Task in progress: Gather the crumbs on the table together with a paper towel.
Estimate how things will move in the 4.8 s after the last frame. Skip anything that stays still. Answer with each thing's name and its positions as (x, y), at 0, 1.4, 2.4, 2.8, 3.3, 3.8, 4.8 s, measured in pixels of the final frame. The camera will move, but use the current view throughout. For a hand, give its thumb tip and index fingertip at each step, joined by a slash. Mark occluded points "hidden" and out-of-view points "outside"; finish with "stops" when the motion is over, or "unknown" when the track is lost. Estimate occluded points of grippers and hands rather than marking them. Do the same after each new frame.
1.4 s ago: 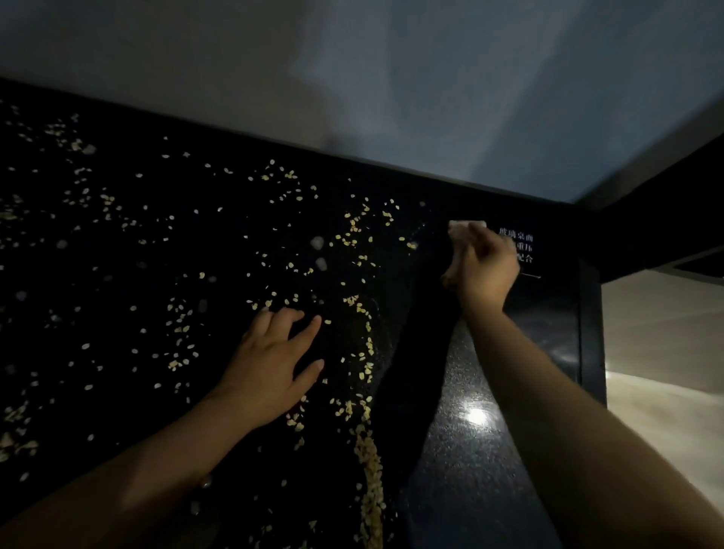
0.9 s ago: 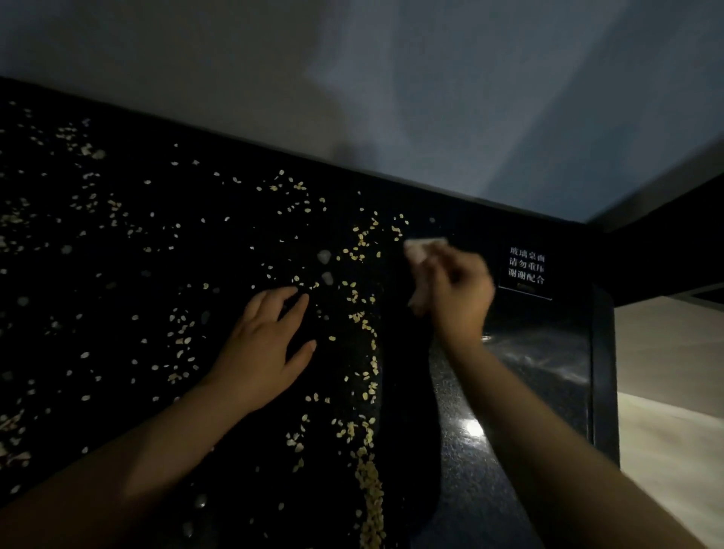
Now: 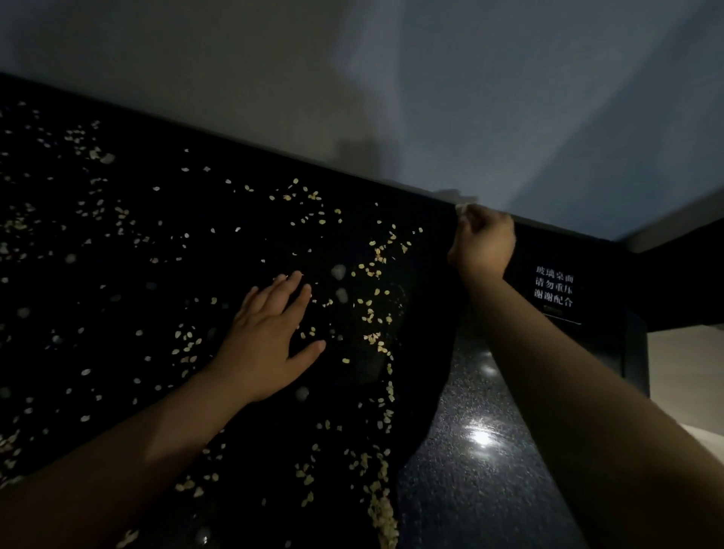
white paper towel: (462, 215) (363, 212) (386, 304) (330, 349) (365, 372) (415, 337) (328, 452)
yellowish oat crumbs: (380, 402) (380, 402) (380, 402) (366, 467) (356, 467) (342, 482) (320, 505)
left hand: (325, 341)/(308, 283) (278, 330)/(271, 273) (259, 397)/(255, 315) (259, 409)/(253, 325) (265, 402)/(253, 325) (247, 422)/(243, 338) (236, 538)/(246, 412)
right hand: (464, 217)/(465, 208) (367, 214)/(364, 211) (395, 312)/(394, 294) (342, 365)/(337, 346) (367, 392)/(367, 370) (415, 348)/(417, 335) (341, 467)/(340, 444)

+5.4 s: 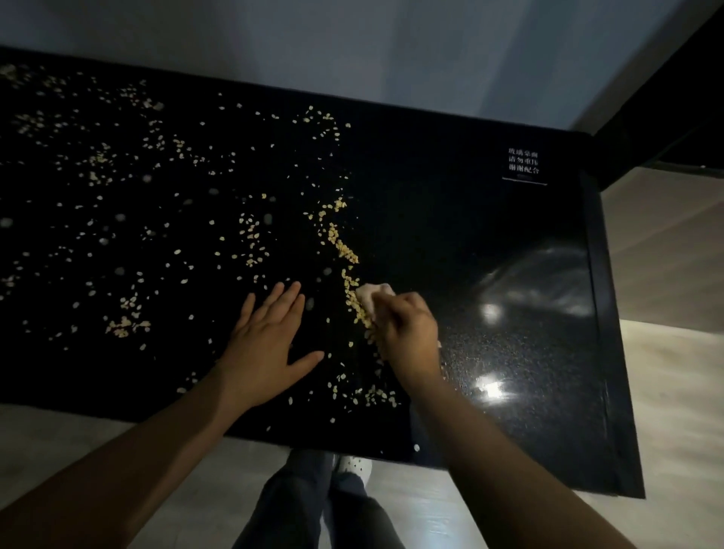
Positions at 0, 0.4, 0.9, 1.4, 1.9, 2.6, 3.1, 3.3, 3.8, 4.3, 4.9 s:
white paper towel: (372, 297) (458, 334) (447, 348) (354, 371) (326, 382) (368, 337) (418, 319) (377, 298) (415, 261) (440, 240) (332, 242)
yellowish oat crumbs: (362, 315) (367, 338) (367, 338) (349, 338) (348, 332) (341, 341) (309, 339) (309, 339) (309, 339) (309, 339) (309, 332)
left hand: (324, 348)/(304, 287) (325, 382)/(308, 316) (318, 379)/(307, 316) (306, 375)/(304, 313) (255, 382)/(251, 311) (245, 370)/(246, 304) (244, 368)/(249, 302) (241, 363)/(253, 301) (260, 328)/(255, 284) (283, 301)/(276, 253) (263, 280)/(250, 235)
right hand: (380, 305)/(373, 293) (467, 353)/(463, 335) (460, 363)/(457, 346) (366, 399)/(358, 370) (325, 403)/(330, 380) (365, 350)/(376, 335) (418, 321)/(429, 310) (375, 316)/(381, 296) (417, 266)/(421, 257) (448, 250)/(448, 237) (340, 248)/(334, 239)

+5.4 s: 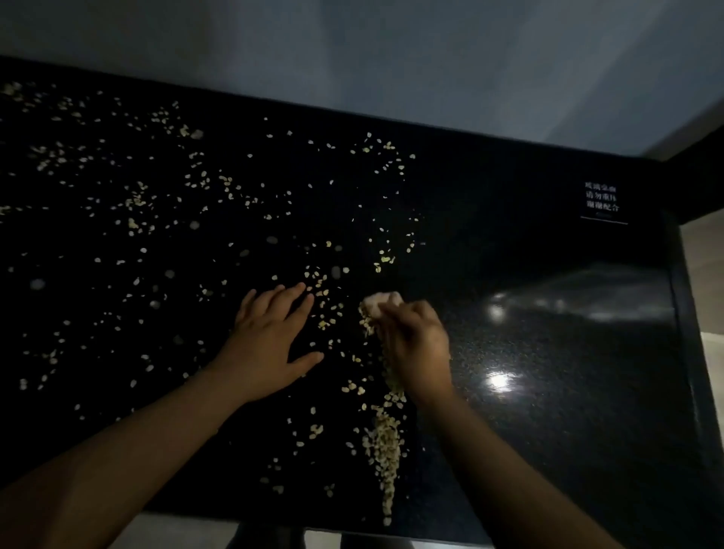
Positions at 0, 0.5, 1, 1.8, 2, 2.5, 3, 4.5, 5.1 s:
white paper towel: (379, 303) (408, 231) (437, 188) (415, 130) (377, 164) (368, 111) (344, 234) (276, 198) (250, 123)
yellowish oat crumbs: (385, 408) (390, 377) (390, 377) (390, 377) (390, 377) (390, 377) (373, 335) (323, 279) (301, 261)
left hand: (325, 354)/(313, 289) (299, 309)/(286, 249) (291, 296)/(281, 243) (304, 256)/(281, 216) (302, 251)/(280, 215) (300, 249)/(281, 208) (300, 255)/(280, 218) (214, 234)/(193, 195) (214, 240)/(195, 196)
right hand: (386, 314)/(381, 305) (407, 241)/(409, 233) (439, 192)/(443, 184) (417, 127)/(418, 125) (384, 175)/(378, 169) (376, 117)/(372, 118) (359, 244)/(342, 236) (290, 210)/(274, 202) (251, 129)/(249, 125)

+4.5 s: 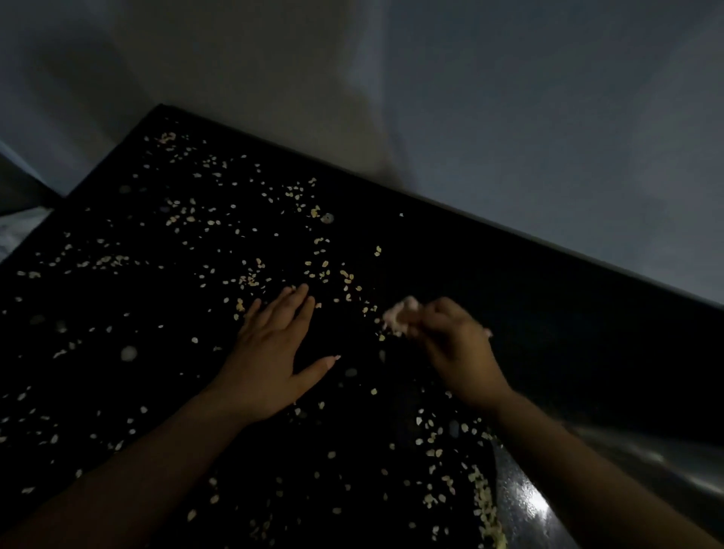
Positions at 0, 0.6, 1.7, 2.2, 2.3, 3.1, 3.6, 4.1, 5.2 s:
white paper towel: (402, 316) (386, 218) (346, 231) (312, 245) (298, 279) (300, 240) (270, 213) (292, 159) (194, 198)
yellowish oat crumbs: (436, 430) (425, 415) (425, 415) (277, 305) (272, 301) (267, 283) (253, 287) (252, 285) (221, 272)
left hand: (331, 356)/(312, 290) (328, 359)/(313, 292) (228, 317)/(218, 255) (221, 317)/(214, 252) (225, 318)/(217, 254) (224, 292)/(223, 258) (186, 261)/(188, 233) (182, 270)/(187, 235) (145, 228)/(153, 205)
right hand: (414, 333)/(399, 320) (385, 225)/(383, 218) (351, 235)/(349, 242) (310, 255)/(314, 253) (299, 289)/(298, 279) (309, 251)/(298, 241) (275, 222)/(269, 216) (293, 163)/(297, 163) (198, 205)/(187, 204)

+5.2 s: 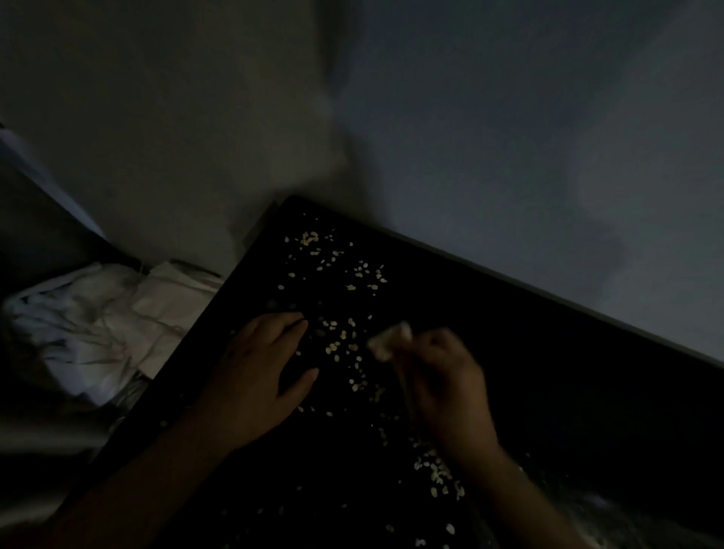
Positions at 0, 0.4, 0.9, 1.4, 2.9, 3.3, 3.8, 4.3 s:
white paper towel: (389, 343) (380, 256) (361, 241) (325, 320) (288, 221) (259, 333) (225, 350) (187, 355)
yellowish oat crumbs: (396, 419) (405, 430) (405, 430) (362, 415) (331, 397) (301, 405) (247, 410) (325, 400)
left hand: (317, 368)/(306, 326) (313, 369)/(307, 328) (283, 361)/(273, 318) (252, 347)/(253, 305) (228, 354)/(230, 318) (206, 375)/(211, 336) (150, 430)/(175, 362) (102, 479)/(142, 396)
right hand: (396, 352)/(381, 349) (381, 265)/(378, 259) (369, 239)/(358, 239) (336, 332)/(334, 339) (290, 221)/(282, 222) (269, 341)/(263, 344) (233, 362)/(222, 356) (200, 361)/(200, 364)

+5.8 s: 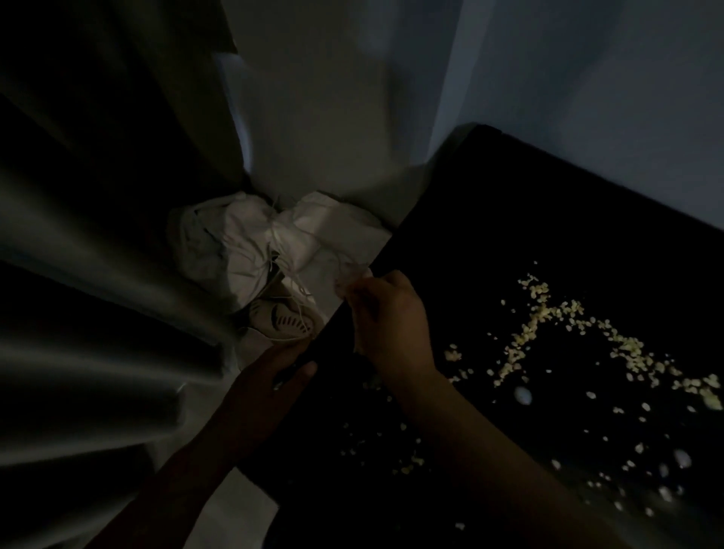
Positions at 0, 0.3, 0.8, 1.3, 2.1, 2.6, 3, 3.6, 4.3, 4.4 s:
white paper towel: (352, 283) (414, 291) (372, 313) (420, 360) (349, 346) (345, 375) (404, 414) (368, 423) (307, 426) (306, 416)
left hand: (325, 362)/(321, 338) (310, 357)/(326, 342) (303, 356)/(326, 338) (290, 352)/(293, 351) (311, 300)/(331, 287) (332, 327)/(365, 295) (313, 343)/(350, 308) (295, 362)/(329, 331) (277, 354)/(305, 332) (276, 359)/(304, 336)
right hand: (354, 292)/(347, 291) (415, 297)/(410, 299) (366, 318)/(368, 309) (425, 365)/(425, 358) (326, 349)/(361, 347) (326, 387)/(354, 374) (390, 418)/(409, 404) (355, 437)/(376, 419) (297, 437)/(313, 418) (297, 428)/(312, 410)

